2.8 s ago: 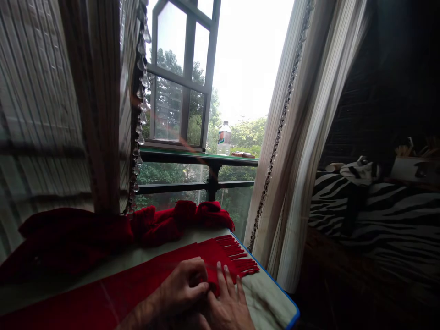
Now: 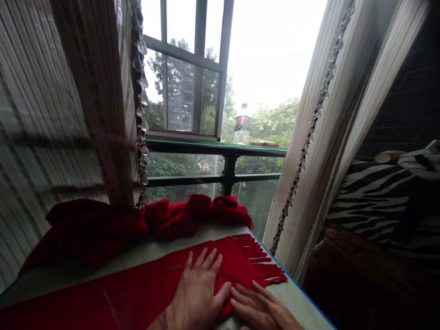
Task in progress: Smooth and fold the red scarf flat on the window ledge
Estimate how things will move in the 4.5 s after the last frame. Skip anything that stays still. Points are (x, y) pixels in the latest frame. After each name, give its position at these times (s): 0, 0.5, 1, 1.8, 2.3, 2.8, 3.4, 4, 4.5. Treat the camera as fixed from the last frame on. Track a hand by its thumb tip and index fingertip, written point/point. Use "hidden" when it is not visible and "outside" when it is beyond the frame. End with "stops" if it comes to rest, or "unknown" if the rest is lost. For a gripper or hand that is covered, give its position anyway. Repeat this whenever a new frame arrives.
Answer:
red fringed scarf: (158, 286) (162, 277) (157, 290) (149, 311) (147, 305) stops
left hand: (226, 281)/(224, 256) (238, 288)/(226, 252) (233, 295)/(235, 269) (173, 308)/(167, 267) (161, 305)/(163, 266) (146, 298)/(153, 265) (160, 305)/(167, 268) (162, 304)/(169, 265) (161, 299)/(171, 266)

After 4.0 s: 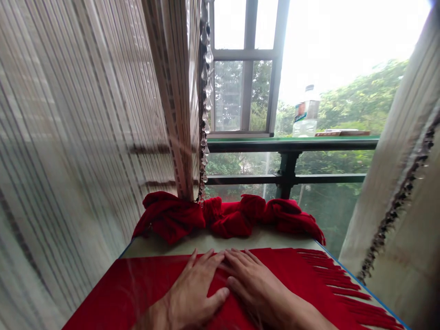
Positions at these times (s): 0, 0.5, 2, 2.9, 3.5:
left hand: (225, 294)/(227, 258) (224, 290)/(229, 260) (217, 292)/(221, 259) (220, 310)/(217, 255) (235, 310)/(224, 261)
right hand: (227, 283)/(218, 258) (229, 281)/(218, 255) outside/(215, 267) outside/(216, 262) (225, 322)/(218, 260)

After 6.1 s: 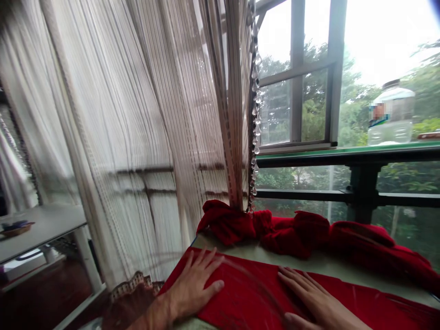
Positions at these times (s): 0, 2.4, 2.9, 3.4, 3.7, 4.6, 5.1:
left hand: (222, 278)/(222, 256) (227, 270)/(229, 255) (239, 256)/(238, 256) (257, 270)/(258, 273) (257, 268)/(254, 275) (256, 268)/(245, 275) (257, 270)/(245, 275)

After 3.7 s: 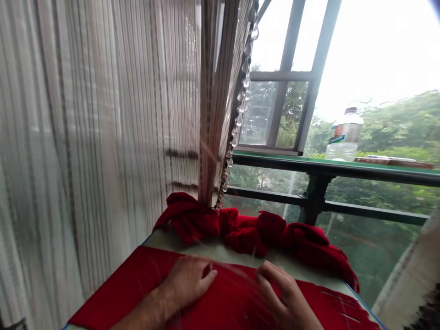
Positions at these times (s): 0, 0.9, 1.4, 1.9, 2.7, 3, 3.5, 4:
left hand: (214, 272)/(209, 280) (213, 271)/(200, 280) (214, 273)/(200, 281) stops
right hand: (260, 275)/(261, 291) (261, 266)/(281, 291) (261, 268)/(279, 291) (260, 268)/(278, 291) stops

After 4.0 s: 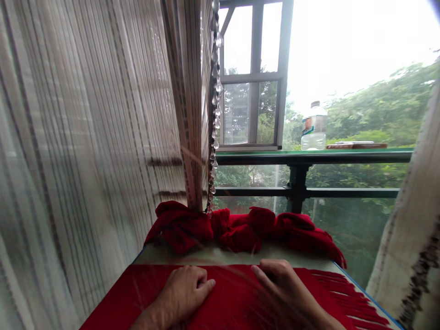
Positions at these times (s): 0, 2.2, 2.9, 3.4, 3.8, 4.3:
left hand: (211, 281)/(198, 293) (232, 302)/(236, 267) (234, 306)/(238, 271) (234, 295)/(226, 267) (232, 301)/(225, 269) (228, 298)/(224, 268)
right hand: (253, 267)/(272, 284) (235, 295)/(228, 267) (236, 302)/(227, 270) (237, 305)/(230, 273) (236, 306)/(233, 275) (238, 304)/(233, 274)

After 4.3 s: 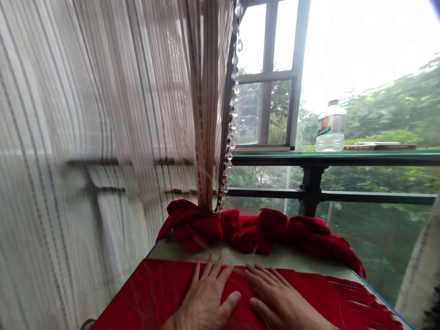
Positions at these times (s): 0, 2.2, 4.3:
red fringed scarf: (242, 295) (242, 295) (259, 316)
left hand: (238, 297)/(233, 267) (181, 286)/(171, 291) (265, 282)/(267, 283)

